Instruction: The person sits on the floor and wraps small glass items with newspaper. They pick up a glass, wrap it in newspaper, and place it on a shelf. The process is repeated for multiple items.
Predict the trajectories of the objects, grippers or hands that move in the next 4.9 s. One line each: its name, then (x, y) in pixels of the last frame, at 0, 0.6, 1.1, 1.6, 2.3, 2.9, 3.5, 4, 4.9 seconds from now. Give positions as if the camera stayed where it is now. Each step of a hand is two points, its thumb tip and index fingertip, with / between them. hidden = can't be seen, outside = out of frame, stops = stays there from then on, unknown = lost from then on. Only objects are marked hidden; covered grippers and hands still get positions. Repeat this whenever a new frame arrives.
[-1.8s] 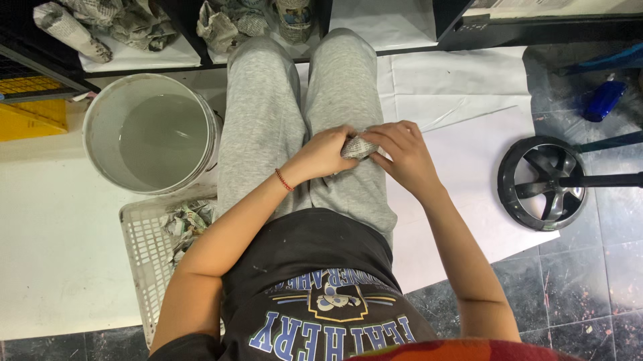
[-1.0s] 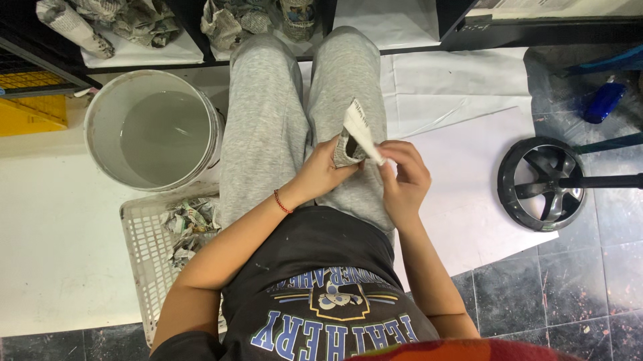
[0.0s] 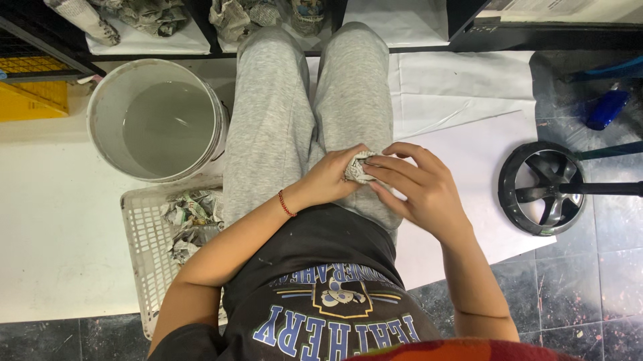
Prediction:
small newspaper-wrapped glass: (360, 167) (347, 153) (306, 93) outside outside hidden hidden hidden hidden
crumpled newspaper piece: hidden hidden hidden hidden hidden hidden hidden (215, 228) (187, 245)
left hand: (363, 183)/(374, 158) (354, 164)/(352, 146) (314, 105)/(310, 80) outside outside outside (179, 182)/(183, 166) (241, 229)/(224, 230) (216, 230)/(217, 225)
right hand: (374, 185)/(370, 169) (356, 159)/(358, 149) (309, 113)/(312, 97) outside outside outside (199, 166)/(191, 149) (202, 205)/(198, 200) (210, 205)/(209, 200)

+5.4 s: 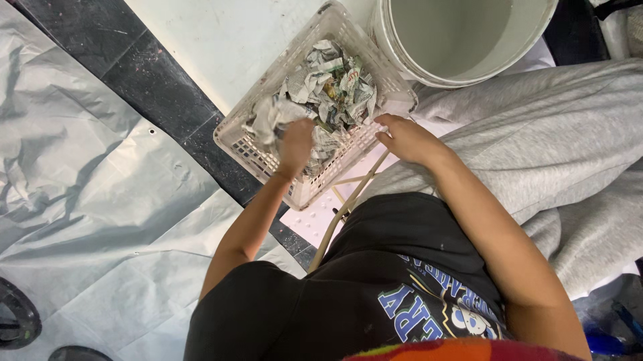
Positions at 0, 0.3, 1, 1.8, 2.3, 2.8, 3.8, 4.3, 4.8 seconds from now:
newspaper sheet with blue headline: hidden hidden (335, 107) (327, 102) (355, 81) (361, 104) (405, 87) (403, 66) (411, 93)
left hand: (310, 142)/(309, 125) (316, 154)/(318, 144) (328, 100)/(333, 93) (285, 70)/(289, 67) (293, 83)/(298, 80) (308, 100)/(317, 98) (347, 142)/(351, 148) (324, 165)/(316, 164) (327, 99)/(338, 89)
right hand: (377, 135)/(376, 120) (378, 138)/(377, 123) (347, 138)/(354, 114) (368, 112)/(384, 97) (431, 69)/(427, 71) (395, 76)/(398, 73) (440, 71)/(438, 65) (449, 68)/(451, 60) (457, 76)/(453, 74)

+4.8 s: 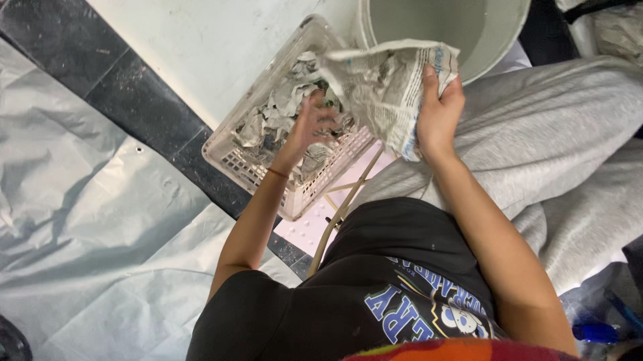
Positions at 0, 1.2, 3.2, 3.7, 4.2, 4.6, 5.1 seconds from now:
newspaper sheet with blue headline: (390, 90) (638, 304) hidden hidden outside outside outside
left hand: (310, 103)/(320, 92) outside unknown
right hand: (431, 71)/(427, 69) (640, 329)/outside unknown

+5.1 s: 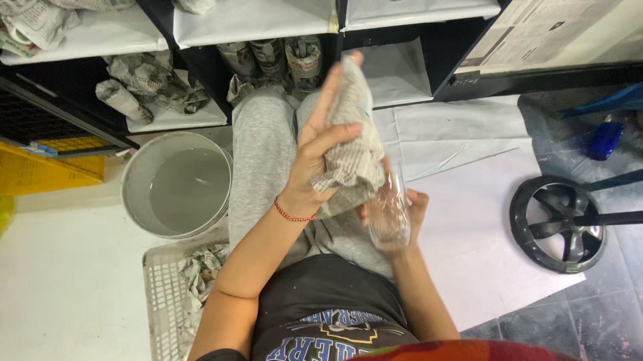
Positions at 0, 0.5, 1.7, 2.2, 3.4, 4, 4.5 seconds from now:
newspaper sheet with blue headline: (350, 135) (350, 137) (344, 138) (356, 139) (374, 140) (354, 141) (358, 138)
clear drinking glass: (388, 209) (381, 218) (346, 166) (347, 160) (348, 191) (356, 188) (358, 180)
left hand: (354, 131)/(347, 57) (342, 134)/(323, 58) (340, 194)/(295, 144) (338, 197)/(304, 150) (324, 187)/(350, 167) (345, 197)/(355, 170) (348, 180)/(362, 163)
right hand: (414, 192)/(381, 151) (413, 193)/(378, 170) (331, 168)/(346, 134) (326, 161)/(349, 146) (346, 211)/(357, 181) (371, 199)/(377, 176) (354, 201)/(364, 174)

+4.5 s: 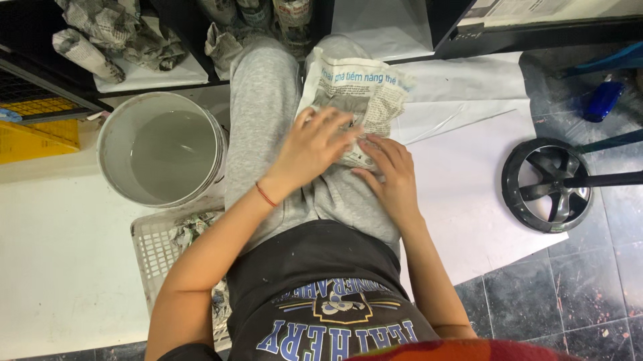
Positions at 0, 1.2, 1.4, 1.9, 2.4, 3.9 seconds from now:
newspaper sheet with blue headline: (354, 105) (329, 121) (331, 123) (330, 121) (346, 125) (343, 190)
left hand: (346, 152)/(359, 133) (332, 166)/(346, 139) (335, 160)/(353, 128) (338, 142)/(351, 116) (353, 164)/(343, 142) (356, 196)/(347, 166)
right hand: (352, 173)/(362, 144) (349, 172)/(360, 138) (350, 169)/(362, 140) (346, 164)/(361, 132) (361, 162)/(376, 134) (365, 214)/(360, 196)

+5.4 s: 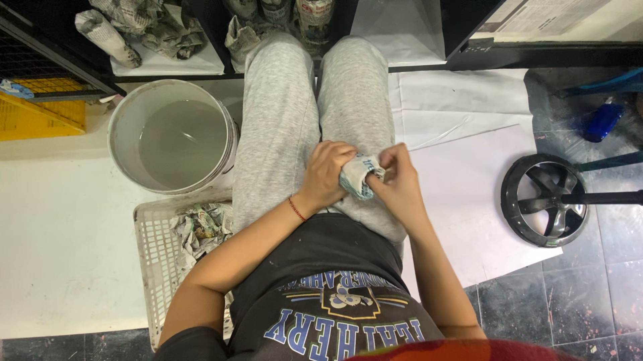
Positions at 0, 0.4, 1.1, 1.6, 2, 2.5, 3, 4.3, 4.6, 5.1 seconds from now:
newspaper sheet with blue headline: (360, 174) (354, 168) (359, 166) (408, 99) (396, 23) outside hidden hidden hidden hidden
left hand: (362, 176)/(351, 155) (361, 178)/(349, 150) (373, 180)/(359, 143) (411, 136)/(397, 74) (412, 66)/(377, 7) (303, 34)/outside outside (219, 142)/(218, 114) (182, 237)/(185, 228) (258, 265)/(249, 252)
right hand: (367, 175)/(381, 164) (361, 199)/(365, 178) (351, 185)/(367, 163) (395, 125)/(418, 86) (372, 63)/(404, 14) (293, 20)/outside outside (224, 131)/(221, 116) (180, 228)/(184, 225) (223, 228)/(220, 222)

